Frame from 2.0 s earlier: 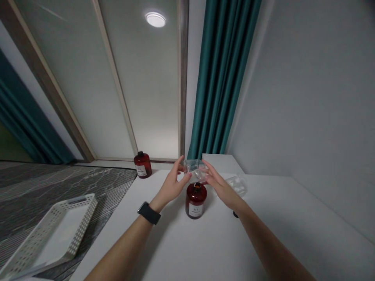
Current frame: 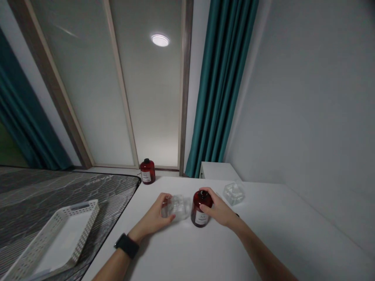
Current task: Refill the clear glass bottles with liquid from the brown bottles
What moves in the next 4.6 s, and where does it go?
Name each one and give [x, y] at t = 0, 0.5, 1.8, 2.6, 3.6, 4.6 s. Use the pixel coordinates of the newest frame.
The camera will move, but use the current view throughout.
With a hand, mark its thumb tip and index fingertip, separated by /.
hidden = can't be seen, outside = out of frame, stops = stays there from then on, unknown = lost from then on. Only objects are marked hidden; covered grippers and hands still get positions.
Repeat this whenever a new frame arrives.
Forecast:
clear square glass bottle: [177, 208] [185, 205] [186, 202] [180, 203] stops
brown bottle with white label: [201, 209] [202, 208] [202, 208] [202, 208] [199, 225] [199, 227]
black screw cap: [237, 215] [237, 215] [228, 207] [206, 194] [199, 209] [202, 209]
left hand: [174, 215]/[173, 200] [175, 212]/[175, 196] [173, 210]/[173, 194] [172, 209]/[167, 185] [197, 228]/[199, 203] [196, 228]/[200, 206]
right hand: [200, 206]/[198, 191] [237, 210]/[233, 205] [232, 202]/[230, 209] [205, 196]/[204, 192] [203, 212]/[200, 210] [207, 211]/[203, 202]

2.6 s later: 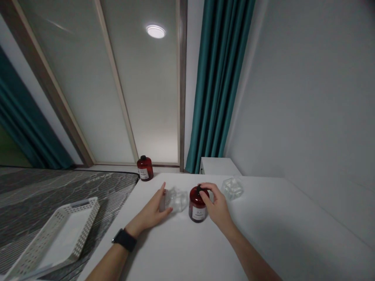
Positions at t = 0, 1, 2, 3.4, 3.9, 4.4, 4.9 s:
brown bottle with white label: [199, 205] [196, 221] [196, 223] [198, 222] [198, 224] [195, 228] [195, 229]
black screw cap: [203, 190] [195, 205] [198, 205] [199, 207] [199, 207] [197, 210] [197, 211]
left hand: [169, 205]/[165, 182] [193, 224]/[196, 199] [192, 224]/[196, 202] [193, 224]/[194, 201] [193, 215]/[195, 204] [198, 213]/[194, 210] [199, 214]/[196, 211]
right hand: [202, 192]/[201, 188] [200, 208]/[196, 207] [204, 207]/[200, 198] [200, 209]/[198, 199] [205, 208]/[199, 198] [201, 233]/[191, 208] [199, 232]/[193, 212]

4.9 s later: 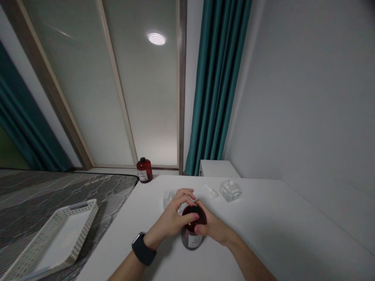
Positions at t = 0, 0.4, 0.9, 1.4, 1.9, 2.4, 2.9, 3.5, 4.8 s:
clear square glass bottle: [170, 199] [170, 199] [170, 199] [170, 199] [169, 204] [165, 201] [169, 203] [179, 212] [185, 211]
brown bottle with white label: [193, 229] [191, 229] [192, 229] [198, 210] [187, 184] [178, 174] stops
black screw cap: [194, 211] [193, 212] [192, 213] [199, 196] [188, 171] [179, 162] stops
white spray pump top: [212, 190] [212, 190] [212, 190] [212, 190] [212, 190] [212, 190] [212, 190] [212, 190] [200, 211]
left hand: [197, 214]/[194, 211] [197, 216]/[193, 213] [179, 210]/[186, 204] [172, 205]/[170, 188] [173, 210]/[172, 195] [173, 212]/[173, 195] [177, 212]/[177, 197] [181, 216]/[181, 199] [188, 222]/[188, 200]
right hand: [196, 231]/[190, 212] [195, 234]/[186, 210] [193, 231]/[188, 212] [197, 206]/[196, 194] [186, 179]/[188, 172] [178, 169]/[180, 164] [201, 176]/[197, 172] [210, 203]/[207, 193] [204, 213]/[199, 210]

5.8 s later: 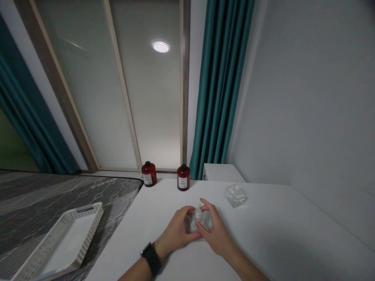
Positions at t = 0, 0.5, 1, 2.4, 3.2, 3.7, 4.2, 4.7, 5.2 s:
clear square glass bottle: [199, 224] [200, 224] [199, 223] [200, 226] [197, 219] [198, 213] [199, 216] [202, 218] [195, 216]
white spray pump top: [199, 213] [199, 214] [198, 215] [200, 217] [196, 209] [184, 208] [185, 214] [186, 214] [189, 205]
left hand: [199, 236]/[196, 211] [198, 236]/[196, 212] [198, 236]/[196, 212] [198, 239]/[196, 211] [199, 230]/[195, 208] [187, 210]/[186, 210] [191, 217]/[187, 223] [191, 217]/[187, 221] [191, 221]/[193, 207]
right hand: [201, 224]/[201, 200] [201, 225]/[200, 200] [201, 226]/[200, 200] [200, 223]/[200, 200] [197, 225]/[200, 200] [204, 225]/[200, 202] [207, 227]/[198, 203] [207, 230]/[200, 206] [197, 230]/[197, 208]

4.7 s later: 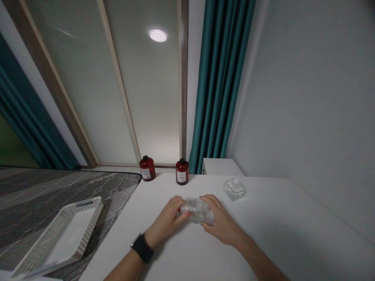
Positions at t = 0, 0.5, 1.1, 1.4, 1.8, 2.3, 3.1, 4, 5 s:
clear square glass bottle: [200, 212] [193, 210] [202, 201] [201, 191] [200, 179] stops
white spray pump top: [184, 208] [187, 198] [201, 193] [201, 182] [200, 171] stops
brown bottle with white label: [147, 169] [147, 169] [147, 169] [147, 169] [147, 169] [147, 169] [145, 169] [160, 191] [201, 214]
black screw cap: [145, 158] [145, 158] [145, 158] [145, 158] [145, 158] [145, 158] [144, 158] [159, 177] [197, 193]
left hand: [190, 211]/[186, 214] [190, 214]/[191, 201] [187, 212]/[191, 199] [188, 215]/[195, 210] [188, 218]/[194, 216] [188, 215]/[193, 216] [149, 174]/[144, 165] [165, 190]/[161, 176] [193, 206]/[196, 194]
right hand: [206, 223]/[198, 200] [196, 223]/[196, 201] [205, 209]/[204, 189] [204, 197]/[205, 182] [202, 183]/[204, 170] [206, 195]/[208, 183] [190, 216]/[183, 206] [194, 213]/[186, 204] [202, 215]/[199, 195]

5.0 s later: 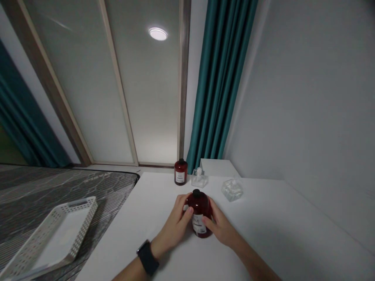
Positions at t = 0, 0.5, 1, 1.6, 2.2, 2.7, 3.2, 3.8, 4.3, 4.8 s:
brown bottle with white label: [200, 215] [198, 215] [197, 216] [199, 210] [194, 210] [193, 210] [194, 211] [194, 211] [192, 209] [179, 202]
black screw cap: [196, 194] [186, 207] [184, 209] [193, 197] [203, 206] [206, 209] [206, 209] [207, 208] [207, 207] [204, 209]
left hand: [192, 207]/[195, 194] [188, 208]/[188, 207] [188, 209]/[182, 215] [189, 209]/[191, 198] [191, 221]/[195, 197] [195, 220]/[198, 198] [195, 221]/[198, 198] [195, 222]/[198, 199] [194, 219]/[195, 196] [185, 202]/[178, 186]
right hand: [201, 216]/[198, 195] [197, 232]/[195, 200] [197, 235]/[194, 202] [200, 221]/[203, 192] [212, 207]/[205, 201] [208, 213]/[203, 209] [206, 214]/[202, 205] [206, 213]/[202, 206] [208, 210]/[202, 206] [205, 211]/[203, 208]

